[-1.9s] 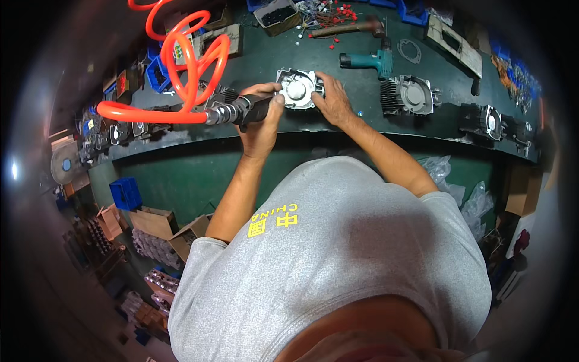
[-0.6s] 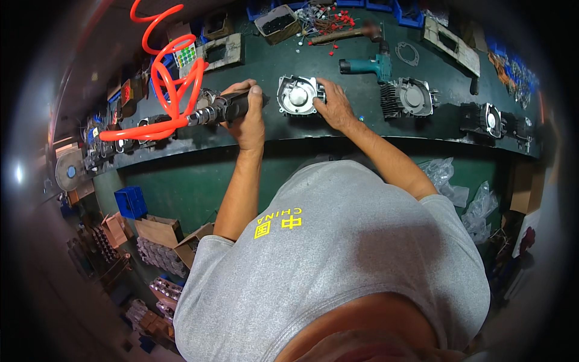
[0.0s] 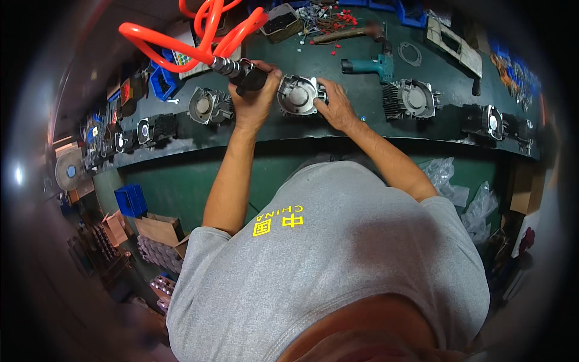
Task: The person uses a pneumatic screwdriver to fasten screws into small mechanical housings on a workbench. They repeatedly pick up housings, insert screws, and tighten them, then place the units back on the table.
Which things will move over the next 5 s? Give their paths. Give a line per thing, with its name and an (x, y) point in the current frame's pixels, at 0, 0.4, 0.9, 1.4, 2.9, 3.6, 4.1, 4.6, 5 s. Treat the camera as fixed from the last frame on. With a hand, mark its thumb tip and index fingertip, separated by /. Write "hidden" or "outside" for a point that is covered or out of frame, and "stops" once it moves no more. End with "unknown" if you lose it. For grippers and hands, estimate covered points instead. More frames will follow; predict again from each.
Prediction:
pneumatic screwdriver with orange coiled hose: (248, 76) (245, 79) (260, 101) (267, 102) (145, 121) (153, 105) (168, 78) (166, 85) (143, 129)
left hand: (280, 71)/(271, 67) (276, 76)/(268, 70) (291, 91)/(278, 83) (297, 94)/(286, 86) (160, 102)/(156, 99) (166, 93)/(163, 90) (187, 77)/(183, 77) (184, 80)/(180, 75) (159, 116)/(152, 112)
right hand: (317, 101)/(320, 80) (318, 101)/(323, 80) (322, 95)/(324, 79) (322, 95)/(325, 79) (244, 112)/(248, 89) (220, 118)/(231, 90) stops

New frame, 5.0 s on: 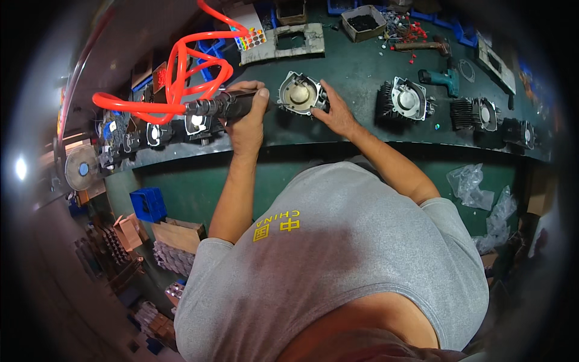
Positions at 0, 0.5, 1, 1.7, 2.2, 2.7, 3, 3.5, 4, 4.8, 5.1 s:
pneumatic screwdriver with orange coiled hose: (235, 105) (234, 109) (252, 96) (252, 100) (254, 101) (285, 103) (279, 99) (236, 95) (226, 94) (238, 69) (239, 65)
left hand: (266, 91)/(254, 84) (262, 94)/(252, 90) (281, 91)/(272, 87) (280, 89)/(266, 81) (281, 90)/(269, 82) (313, 97)/(306, 85) (310, 94)/(304, 88) (267, 79)/(254, 71) (251, 75)/(239, 73) (266, 62)/(261, 58) (269, 58)/(263, 57)

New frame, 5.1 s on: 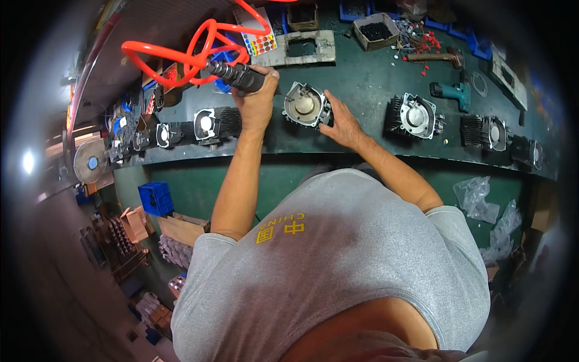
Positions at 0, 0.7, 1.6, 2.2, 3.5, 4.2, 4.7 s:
pneumatic screwdriver with orange coiled hose: (246, 79) (159, 118) (154, 126) (163, 104) (158, 146) (165, 139) (160, 139)
left hand: (276, 72)/(270, 72) (177, 99)/(175, 96) (162, 115)/(161, 113) (180, 102)/(177, 102) (169, 138)/(164, 133) (179, 134)/(172, 131) (171, 132)/(166, 126)
right hand: (324, 125)/(328, 91) (328, 108)/(335, 86) (217, 128)/(224, 102) (221, 128)/(226, 103) (215, 143)/(225, 108) stops

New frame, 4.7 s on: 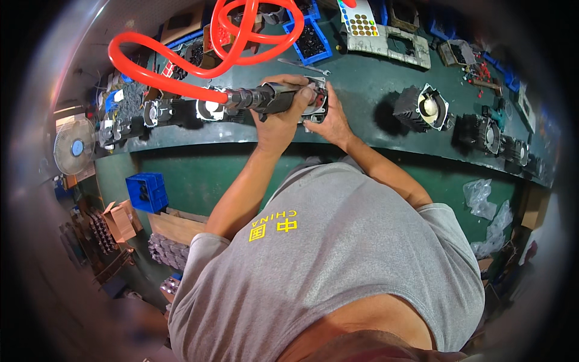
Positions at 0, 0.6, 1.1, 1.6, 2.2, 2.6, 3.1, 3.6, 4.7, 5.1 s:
pneumatic screwdriver with orange coiled hose: (277, 98) (303, 84) (316, 80) (320, 73) (275, 69) (246, 80) (244, 87) (262, 74) (267, 72) (266, 78)
finned metal housing with reddish reflective center: (312, 98) (317, 106) (317, 107) (318, 108) (309, 99) (306, 98) (306, 97) (306, 97) (304, 113) (304, 113)
left hand: (310, 91)/(296, 80) (331, 87)/(324, 75) (344, 89)/(338, 83) (347, 85)/(343, 77) (316, 70)/(309, 62) (278, 71)/(272, 68) (274, 77)/(266, 73) (292, 78)/(284, 68) (264, 74)/(254, 61) (243, 88)/(238, 83)
right hand: (306, 123)/(331, 83) (306, 122)/(329, 83) (304, 122)/(320, 82) (305, 122)/(326, 79) (307, 123)/(331, 82) (309, 125)/(330, 81) (310, 123)/(330, 81) (310, 124)/(330, 82) (282, 103)/(293, 97) (284, 111)/(294, 104)

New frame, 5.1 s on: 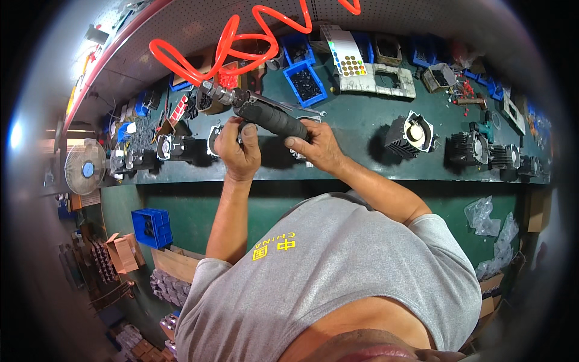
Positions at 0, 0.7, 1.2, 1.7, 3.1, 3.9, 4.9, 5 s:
pneumatic screwdriver with orange coiled hose: (270, 116) (257, 119) (264, 128) (264, 130) (304, 114) (267, 112) (306, 100) (311, 99)
finned metal housing with reddish reflective center: (303, 145) (303, 145) (306, 135) (306, 136) (300, 160) (308, 133) (311, 139) (312, 139)
left hand: (252, 122)/(248, 119) (280, 112)/(272, 100) (286, 118)/(277, 112) (285, 118)/(276, 113) (323, 123)/(319, 113) (293, 101)/(289, 99) (327, 110)/(325, 99) (332, 111)/(329, 100)
right hand: (285, 143)/(293, 139) (297, 128)/(295, 116) (308, 159)/(322, 121) (309, 159)/(323, 122) (304, 175)/(305, 137) (317, 149)/(317, 117) stops

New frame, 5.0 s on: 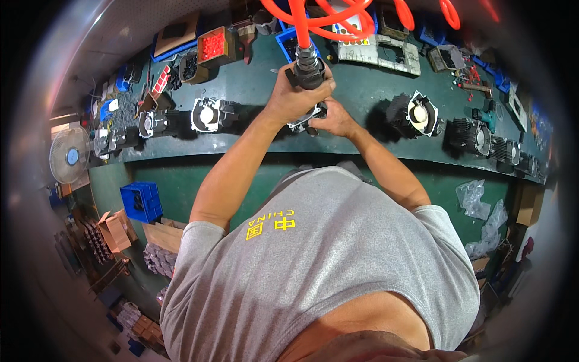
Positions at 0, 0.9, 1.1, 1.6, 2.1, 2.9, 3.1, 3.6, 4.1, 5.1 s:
pneumatic screwdriver with orange coiled hose: (308, 72) (222, 60) (215, 79) (214, 103) (207, 98) (273, 111) (267, 114) (228, 93) (170, 108) (132, 156)
left hand: (333, 88)/(330, 75) (263, 47)/(254, 37) (249, 67)/(242, 58) (243, 97)/(233, 84) (234, 95)/(226, 82) (249, 118)/(261, 124) (248, 125)/(248, 129) (215, 113)/(208, 107) (177, 121)/(177, 113) (136, 157)/(129, 149)
right hand: (312, 124)/(312, 91) (312, 121)/(314, 89) (311, 114)/(315, 99) (308, 115)/(315, 108) (286, 92)/(292, 79) (290, 133)/(302, 139) (284, 132)/(298, 140) (248, 113)/(265, 125) (187, 127)/(197, 129) (150, 104)/(147, 103)

